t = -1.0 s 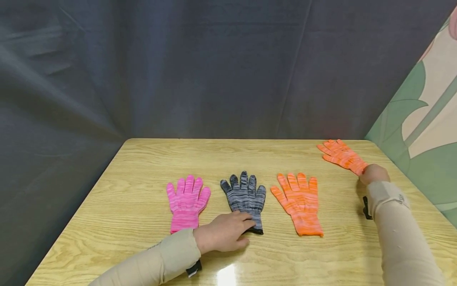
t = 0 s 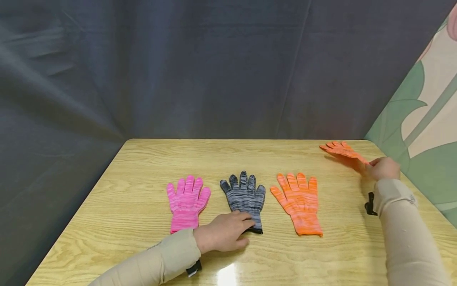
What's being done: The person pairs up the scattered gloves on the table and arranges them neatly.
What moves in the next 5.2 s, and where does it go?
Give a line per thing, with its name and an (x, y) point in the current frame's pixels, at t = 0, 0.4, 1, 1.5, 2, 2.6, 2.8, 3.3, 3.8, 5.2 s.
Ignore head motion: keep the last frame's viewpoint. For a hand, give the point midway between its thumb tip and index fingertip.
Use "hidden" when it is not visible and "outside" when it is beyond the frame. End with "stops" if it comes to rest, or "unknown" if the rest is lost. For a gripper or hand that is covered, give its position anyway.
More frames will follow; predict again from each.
orange knit glove: (347, 153) (347, 146) (351, 136) (352, 135) (352, 136) (351, 137) (350, 138) (350, 139) (349, 141) (338, 147)
right hand: (374, 166) (373, 155) (378, 144) (378, 143) (377, 144) (377, 144) (376, 144) (376, 145) (377, 146) (366, 150)

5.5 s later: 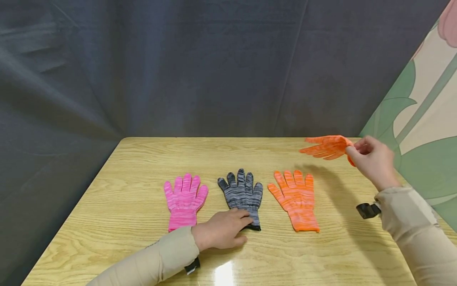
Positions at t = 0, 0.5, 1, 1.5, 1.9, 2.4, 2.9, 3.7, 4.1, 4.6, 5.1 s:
orange knit glove: (331, 146) (325, 150) (321, 153) (316, 157) (313, 159) (308, 160) (302, 167) (296, 185) (296, 191) (297, 194) (296, 195)
right hand: (357, 150) (351, 153) (347, 157) (339, 160) (335, 161) (330, 163) (323, 174) (312, 196) (307, 208) (304, 215) (301, 218)

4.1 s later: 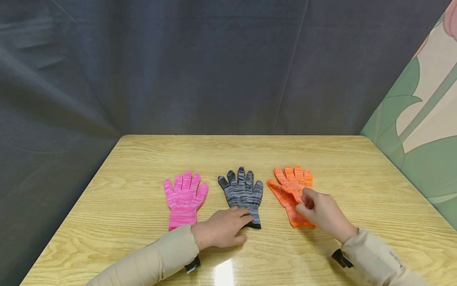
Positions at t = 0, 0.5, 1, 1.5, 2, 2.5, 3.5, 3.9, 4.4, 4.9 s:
left hand: (255, 227) (255, 227) (257, 228) (270, 231) (298, 237) (306, 240) (304, 240) stops
right hand: (308, 206) (305, 213) (302, 216) (298, 218) (306, 210) (317, 177) (307, 168) (295, 169) (292, 168) (290, 170)

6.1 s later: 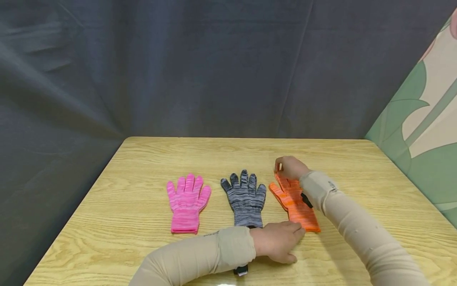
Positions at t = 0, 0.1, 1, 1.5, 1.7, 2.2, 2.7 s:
right hand: (282, 173) (281, 173) (279, 174) (275, 186) stops

